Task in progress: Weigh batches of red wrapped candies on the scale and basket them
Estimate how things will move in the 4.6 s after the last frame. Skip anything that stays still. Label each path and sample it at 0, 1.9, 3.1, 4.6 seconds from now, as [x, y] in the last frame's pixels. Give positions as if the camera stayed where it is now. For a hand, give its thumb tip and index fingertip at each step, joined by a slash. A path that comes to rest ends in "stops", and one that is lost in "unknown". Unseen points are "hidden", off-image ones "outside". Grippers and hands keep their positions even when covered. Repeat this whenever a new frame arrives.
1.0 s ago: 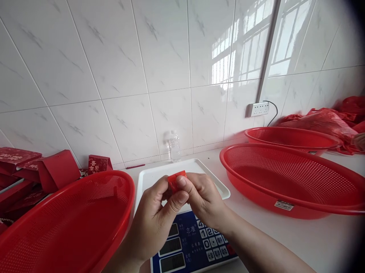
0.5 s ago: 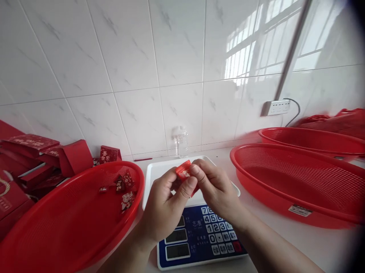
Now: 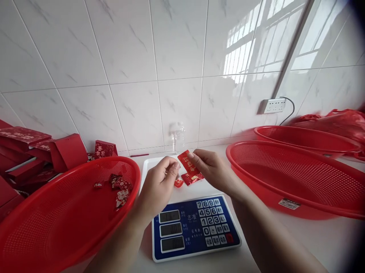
bright red candy packet: [188, 162] [191, 170] hidden hidden
handful of dark red patterned candies: [122, 197] [117, 193] [200, 165] [189, 178]
left hand: [179, 162]/[181, 174] [125, 199]/[120, 196] [182, 158]/[168, 148] [174, 145]/[172, 138]
right hand: [185, 153]/[199, 169] [196, 171]/[186, 163] [206, 171]/[197, 164] [195, 166]/[186, 162]

